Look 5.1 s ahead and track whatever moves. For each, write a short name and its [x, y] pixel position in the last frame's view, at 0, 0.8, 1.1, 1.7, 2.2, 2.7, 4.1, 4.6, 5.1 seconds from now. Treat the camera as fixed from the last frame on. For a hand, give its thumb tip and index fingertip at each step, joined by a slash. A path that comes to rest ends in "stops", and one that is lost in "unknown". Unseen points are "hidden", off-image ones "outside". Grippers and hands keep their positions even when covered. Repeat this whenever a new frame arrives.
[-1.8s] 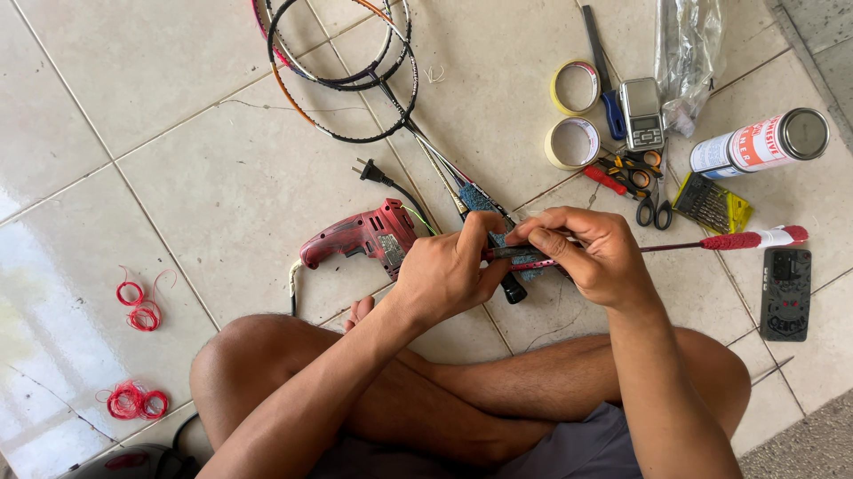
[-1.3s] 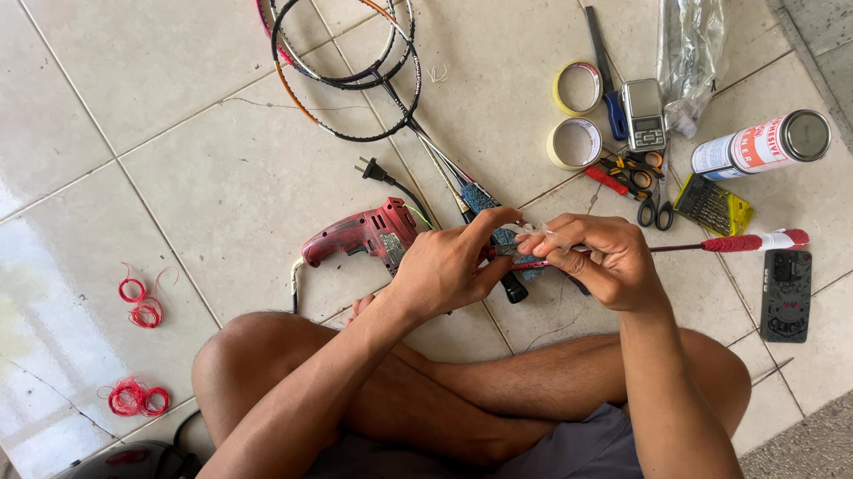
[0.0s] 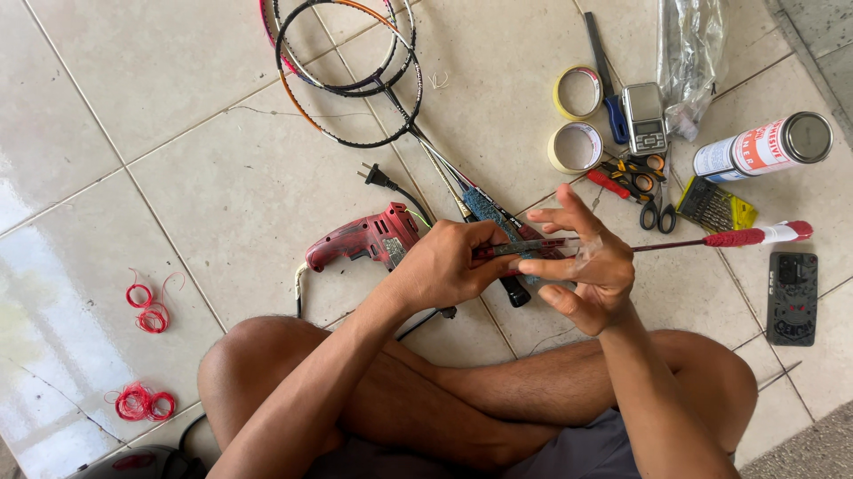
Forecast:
red badminton racket with red and white grip: [637, 249] [634, 253] [632, 254] [638, 256] [639, 252] [639, 249] [666, 246] [648, 251] [644, 255]
strip of clear tape: [585, 250] hidden hidden [520, 237] [523, 220] [530, 216] [572, 203] hidden hidden
left hand: [513, 261]/[504, 256] [494, 247]/[505, 248] [493, 253]/[497, 253] [521, 268]/[493, 234] [513, 262]/[487, 231] [508, 261]/[495, 237] [508, 263]/[493, 253] [488, 253]/[486, 244] [496, 256]/[491, 252]
right hand: [542, 293]/[524, 274] [528, 219]/[559, 274] [509, 227]/[500, 233] [529, 218]/[518, 226] [542, 241]/[531, 248] [546, 270]/[533, 269] [576, 246]/[594, 194] [556, 207]/[526, 226] [512, 213]/[504, 265]

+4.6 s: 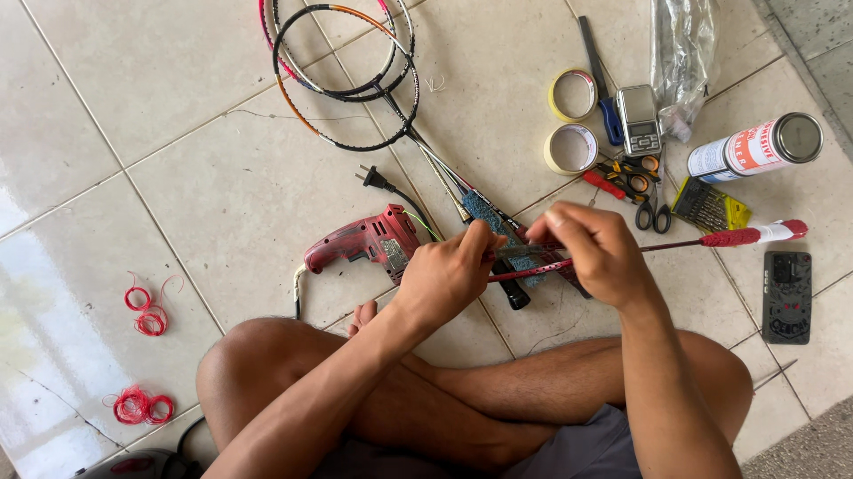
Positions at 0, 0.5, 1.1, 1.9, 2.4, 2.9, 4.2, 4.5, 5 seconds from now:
strip of clear tape: hidden hidden [551, 249] [537, 197] [528, 193] [522, 191] [515, 192] hidden hidden
left hand: [486, 253]/[485, 244] [494, 256]/[489, 252] [502, 259]/[486, 245] [493, 273]/[483, 273] [502, 271]/[469, 284] [501, 274]/[465, 284] [507, 267]/[455, 282] [508, 281]/[460, 287] [507, 270]/[458, 283]
right hand: [553, 207]/[523, 225] [510, 212]/[502, 264] [546, 229]/[531, 241] [544, 201]/[544, 182] [531, 205]/[534, 194] [526, 209]/[524, 197] [519, 208]/[513, 202] [537, 207]/[519, 199] [529, 210]/[525, 194]

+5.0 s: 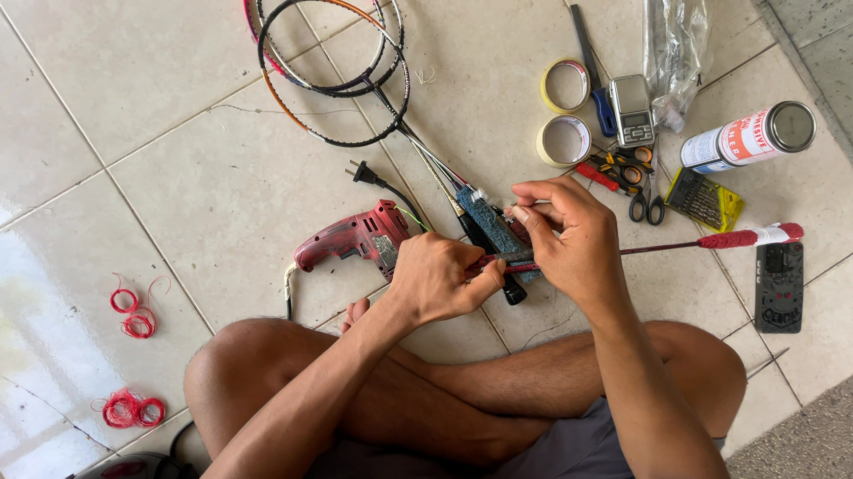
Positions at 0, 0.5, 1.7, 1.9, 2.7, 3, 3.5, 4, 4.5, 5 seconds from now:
red badminton racket with red and white grip: [625, 251] [629, 253] [627, 245] [627, 244] [634, 246] [632, 246] [620, 240] [617, 237] stops
left hand: [499, 265]/[449, 279] [500, 264]/[453, 283] [491, 260]/[512, 241] [486, 252]/[510, 246] [494, 250]/[501, 251] [491, 248]/[498, 249] [486, 246]/[485, 250] [490, 260]/[503, 252] [490, 245]/[489, 255] [498, 235]/[494, 238]
right hand: [520, 204]/[516, 187] [525, 202]/[514, 190] [531, 241]/[513, 210] [531, 239]/[515, 207] [532, 240]/[517, 210] [532, 237]/[516, 207] [525, 242]/[510, 211] [522, 247]/[508, 210] [520, 241]/[505, 210] [521, 240]/[512, 203]

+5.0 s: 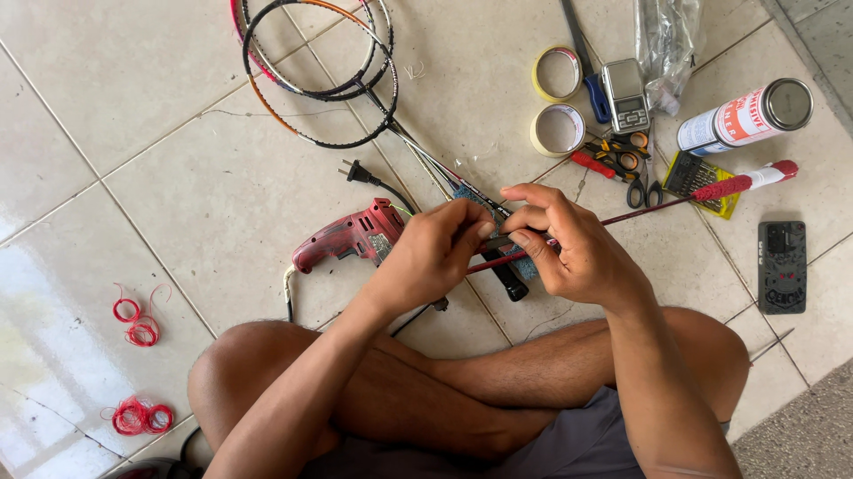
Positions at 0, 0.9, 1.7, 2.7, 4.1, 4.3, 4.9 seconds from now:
red badminton racket with red and white grip: [608, 221] [609, 231] [607, 224] [606, 225] [656, 200] [678, 214] [661, 244]
left hand: [490, 228]/[486, 231] [488, 244]/[488, 262] [505, 267]/[499, 269] [489, 252]/[482, 279] [452, 202]/[457, 189] [499, 261]/[453, 238] [495, 298]/[434, 282]
right hand: [513, 232]/[502, 195] [519, 241]/[503, 204] [529, 258]/[510, 224] [523, 263]/[501, 240] [555, 229]/[543, 225] [565, 236]/[551, 227] [577, 293]/[525, 284]

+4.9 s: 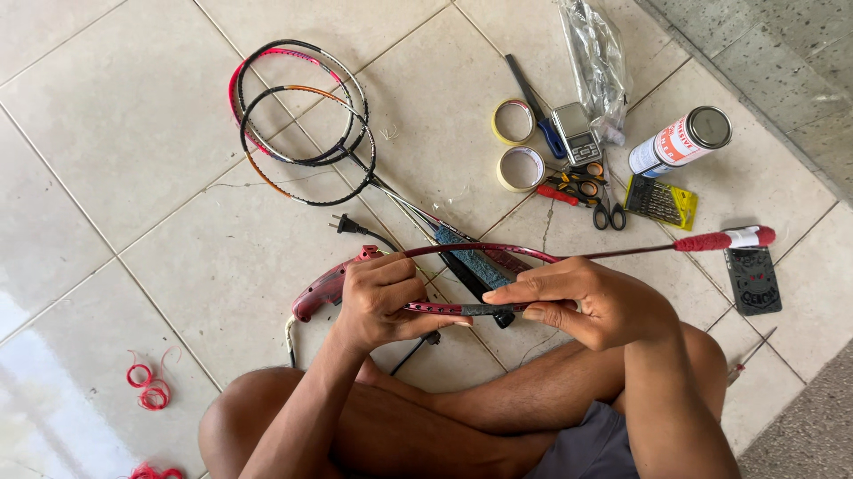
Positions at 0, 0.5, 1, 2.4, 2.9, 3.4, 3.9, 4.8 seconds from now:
red badminton racket with red and white grip: [586, 257] [614, 270] [627, 269] stops
left hand: [462, 319]/[410, 311] [476, 330]/[423, 318] [485, 327]/[431, 318] [482, 334]/[427, 322] [482, 335]/[426, 324] [485, 334]/[429, 323] [477, 319]/[433, 319] [478, 317]/[433, 318]
right hand: [523, 305]/[479, 302] [541, 322]/[490, 319] [550, 323]/[538, 328] [547, 331]/[543, 329] [546, 333]/[541, 332] [547, 334]/[531, 332] [550, 330]/[542, 331] [550, 324]/[545, 321]

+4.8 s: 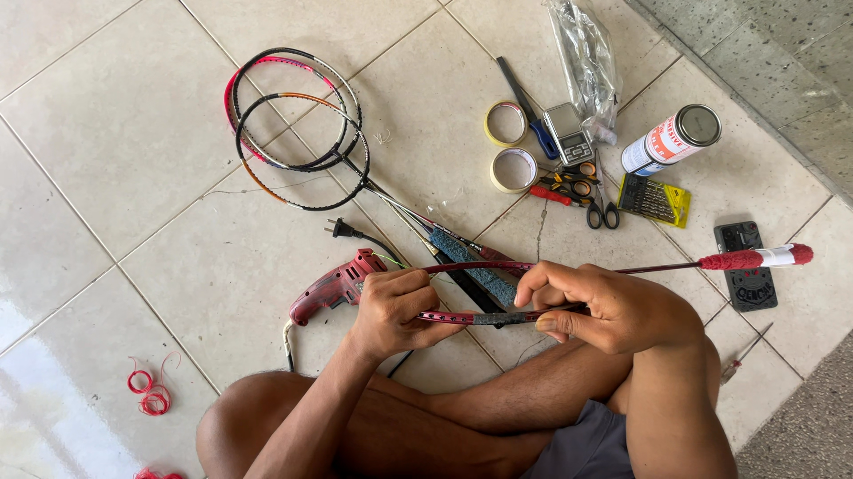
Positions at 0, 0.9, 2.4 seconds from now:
red badminton racket with red and white grip: [613, 271] [661, 253] [607, 173]
left hand: [467, 316]/[423, 318] [509, 300]/[487, 290] [505, 205]/[488, 182]
right hand: [537, 322]/[531, 319] [553, 294]/[550, 292] [581, 169]/[569, 171]

